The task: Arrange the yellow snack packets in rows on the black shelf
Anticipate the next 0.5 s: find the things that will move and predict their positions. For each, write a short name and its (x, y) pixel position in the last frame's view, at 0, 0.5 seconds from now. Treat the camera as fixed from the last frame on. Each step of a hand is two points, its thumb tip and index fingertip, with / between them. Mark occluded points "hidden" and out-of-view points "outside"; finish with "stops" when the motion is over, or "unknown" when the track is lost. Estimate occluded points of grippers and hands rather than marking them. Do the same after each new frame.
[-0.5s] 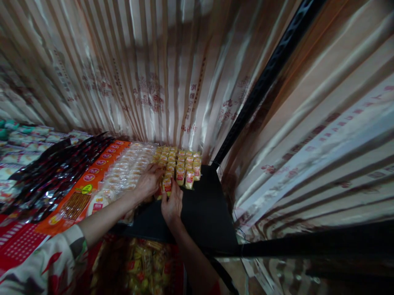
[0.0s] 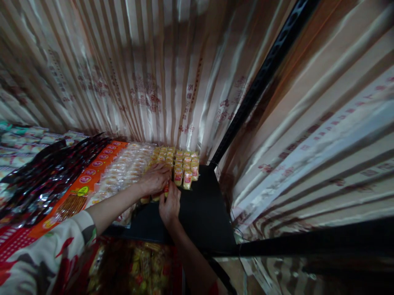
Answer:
right hand: (165, 195)/(168, 181) (172, 188)/(178, 176)

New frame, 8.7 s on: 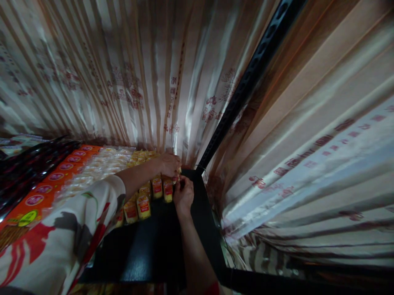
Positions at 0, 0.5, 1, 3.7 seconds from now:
right hand: (181, 183)/(181, 178) (179, 183)/(181, 173) (181, 187)/(179, 186) (132, 269)/(131, 255)

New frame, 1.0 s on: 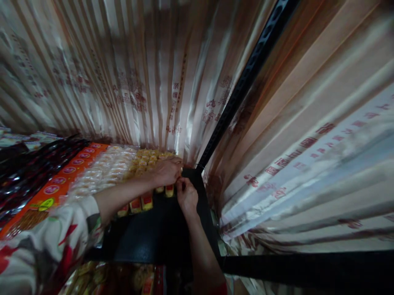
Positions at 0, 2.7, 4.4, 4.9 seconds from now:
left hand: (178, 172)/(183, 172) outside unknown
right hand: (181, 182)/(179, 182) (137, 247)/(136, 237) outside outside

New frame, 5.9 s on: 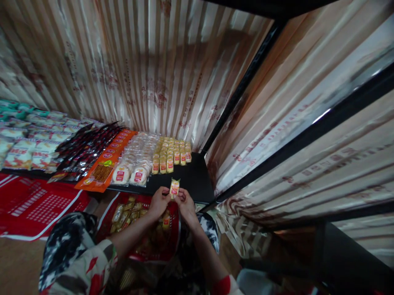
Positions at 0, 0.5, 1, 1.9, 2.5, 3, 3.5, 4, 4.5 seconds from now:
yellow snack packet with red label: (174, 189) (182, 168) (177, 163) stops
yellow snack packet with red label: hidden hidden hidden hidden hidden hidden hidden (139, 207) (153, 210)
left hand: (170, 195)/(169, 192) (180, 179)/(183, 173) (182, 171)/(183, 167) (177, 182)/(181, 176) unknown
right hand: (174, 195)/(176, 190) (183, 173)/(185, 172) (182, 169)/(180, 165) (181, 174)/(182, 170) (149, 219)/(145, 220) (134, 208)/(128, 203) (136, 205)/(134, 203) (148, 209)/(147, 206) (162, 211)/(161, 211)

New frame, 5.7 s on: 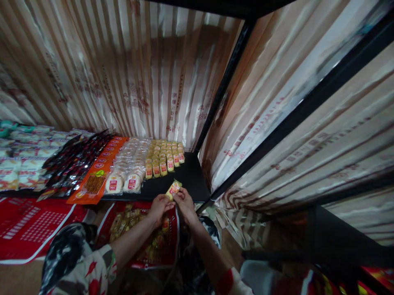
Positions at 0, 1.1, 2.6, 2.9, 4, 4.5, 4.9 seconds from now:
yellow snack packet with red label: (174, 190) (178, 165) stops
yellow snack packet with red label: hidden hidden hidden hidden hidden (142, 221) (150, 216)
left hand: (170, 196)/(168, 197) (179, 173)/(179, 168) (156, 222)/(162, 219) (143, 231)/(146, 229) (121, 224)/(122, 220) (142, 222)/(143, 218) (147, 217)/(149, 213)
right hand: (173, 194)/(175, 190) (180, 167)/(181, 164) (159, 206)/(155, 204) (148, 223)/(144, 222) (132, 228)/(129, 221) (147, 216)/(146, 213) (155, 212)/(156, 210)

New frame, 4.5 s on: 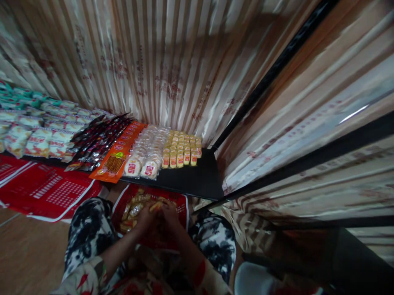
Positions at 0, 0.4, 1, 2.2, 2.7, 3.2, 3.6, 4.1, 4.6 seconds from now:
yellow snack packet with red label: (156, 207) (165, 203) (172, 198) (204, 170) (205, 160) (200, 157) stops
left hand: (156, 208)/(157, 204) (163, 205)/(164, 202) (174, 203)/(172, 197) unknown
right hand: (161, 204)/(160, 201) (171, 202)/(171, 200) (176, 198)/(178, 192) (206, 175)/(207, 170) (206, 164)/(208, 160) (203, 159)/(203, 155) (204, 160)/(202, 154) (205, 162)/(205, 156) (201, 181)/(199, 173)

